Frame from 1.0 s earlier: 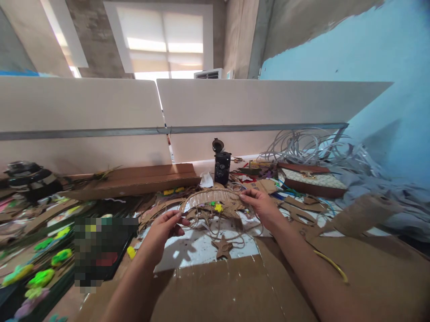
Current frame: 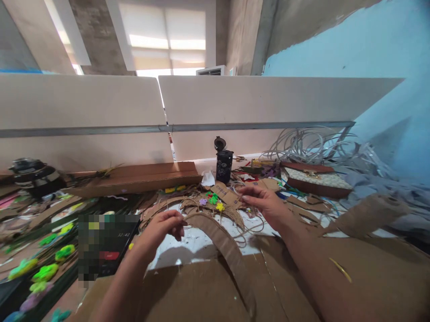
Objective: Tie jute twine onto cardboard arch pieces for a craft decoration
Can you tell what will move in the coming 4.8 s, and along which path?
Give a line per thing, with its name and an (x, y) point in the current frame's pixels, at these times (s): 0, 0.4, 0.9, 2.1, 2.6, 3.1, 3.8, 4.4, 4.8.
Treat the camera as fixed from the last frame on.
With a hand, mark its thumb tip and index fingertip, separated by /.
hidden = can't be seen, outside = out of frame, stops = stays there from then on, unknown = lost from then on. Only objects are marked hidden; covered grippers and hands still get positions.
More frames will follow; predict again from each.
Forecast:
curved cardboard arch piece: (228, 248) (246, 270) (246, 270) (248, 279) (247, 280) (249, 282) (249, 282) (246, 279) (248, 279)
strand of jute twine: (232, 195) (209, 228) stops
left hand: (185, 218)/(183, 226) (204, 230)/(203, 235) (204, 230)/(204, 234) (213, 231)/(208, 230) (212, 231)/(209, 231) (214, 231)/(212, 231) (214, 231)/(212, 231) (211, 230)/(207, 232) (210, 229)/(208, 234)
right hand: (241, 198)/(239, 193) (217, 229)/(214, 227) (218, 229)/(215, 228) (218, 226)/(213, 224) (215, 231)/(212, 226) (214, 231)/(213, 227) (214, 231)/(214, 228) (215, 228)/(214, 230) (215, 230)/(213, 233)

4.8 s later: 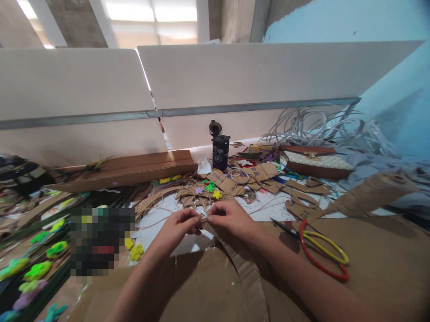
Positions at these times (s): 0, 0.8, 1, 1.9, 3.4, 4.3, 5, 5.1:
curved cardboard arch piece: (245, 267) (238, 262) (237, 260) (239, 257) (232, 245) (230, 243) (223, 230) (223, 230)
left hand: (205, 220)/(204, 224) (200, 219)/(196, 223) (200, 217)/(196, 221) (200, 218)/(198, 221) (204, 219)/(203, 223) (204, 221)/(203, 227) (199, 216)/(196, 218) (199, 215)/(196, 218)
right hand: (211, 220)/(209, 222) (215, 218)/(213, 220) (211, 218)/(212, 220) (210, 220)/(210, 216) (211, 220)/(208, 218) (211, 222)/(205, 220) (213, 211)/(212, 213) (214, 212)/(212, 213)

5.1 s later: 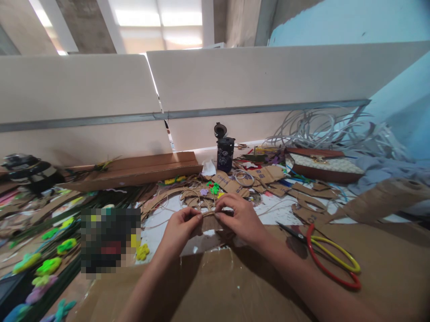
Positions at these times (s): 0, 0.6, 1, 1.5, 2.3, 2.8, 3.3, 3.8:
curved cardboard arch piece: (228, 232) (226, 230) (219, 226) (216, 226) (215, 228) (210, 223) (208, 224) (208, 227)
left hand: (205, 216)/(201, 219) (206, 217)/(202, 219) (208, 216)/(205, 223) (207, 217)/(204, 226) (215, 221)/(214, 226) (208, 218)/(204, 222) (208, 217)/(203, 221) (209, 218)/(206, 223)

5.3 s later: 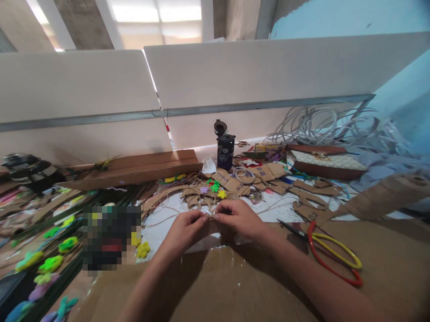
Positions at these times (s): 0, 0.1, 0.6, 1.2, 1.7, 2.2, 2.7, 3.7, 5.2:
curved cardboard arch piece: (207, 230) (207, 230) (205, 230) (204, 231) (201, 232) (202, 235) (202, 235) (197, 234) (197, 245)
right hand: (216, 217)/(217, 220) (216, 217)/(217, 220) (215, 219)/(214, 221) (220, 216)/(214, 213) (217, 215)/(217, 217) (216, 218)/(217, 219) (214, 217)/(214, 219) (219, 209)/(219, 211) (215, 216)/(213, 220)

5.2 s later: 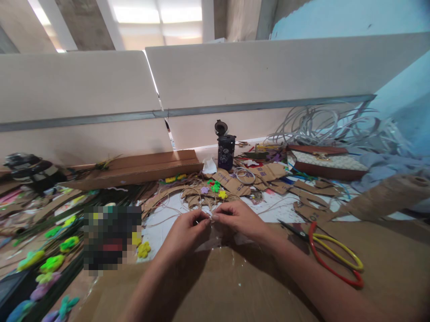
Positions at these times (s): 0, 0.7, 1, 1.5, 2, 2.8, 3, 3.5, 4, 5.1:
curved cardboard arch piece: (198, 245) (194, 249) (194, 248) (194, 252) (192, 255) (190, 256) (189, 257) (189, 257) (188, 263) (186, 267)
right hand: (215, 217)/(214, 220) (221, 212)/(219, 215) (221, 213)/(219, 215) (222, 216)/(218, 212) (219, 216)/(217, 217) (220, 212)/(217, 214) (220, 212)/(217, 215) (221, 212)/(220, 215) (218, 215)/(216, 213) (216, 215)/(214, 216)

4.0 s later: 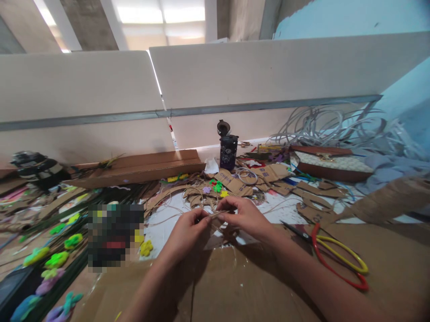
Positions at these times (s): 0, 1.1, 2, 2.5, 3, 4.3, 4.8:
curved cardboard arch piece: (190, 262) (188, 266) (187, 269) (188, 272) (189, 276) (192, 284) (207, 289)
scissors with red and yellow handles: (327, 248) (327, 248) (327, 248) (327, 248) (327, 248) (327, 248) (310, 235)
left hand: (215, 218)/(212, 225) (214, 218)/(214, 224) (210, 214)/(209, 219) (214, 217)/(213, 223) (215, 219)/(214, 225) (213, 219)/(210, 224) (208, 211)/(203, 212)
right hand: (220, 215)/(218, 213) (219, 215)/(216, 215) (222, 212)/(220, 207) (218, 216)/(219, 217) (217, 219)/(220, 220) (228, 201)/(225, 201) (294, 227)/(288, 225)

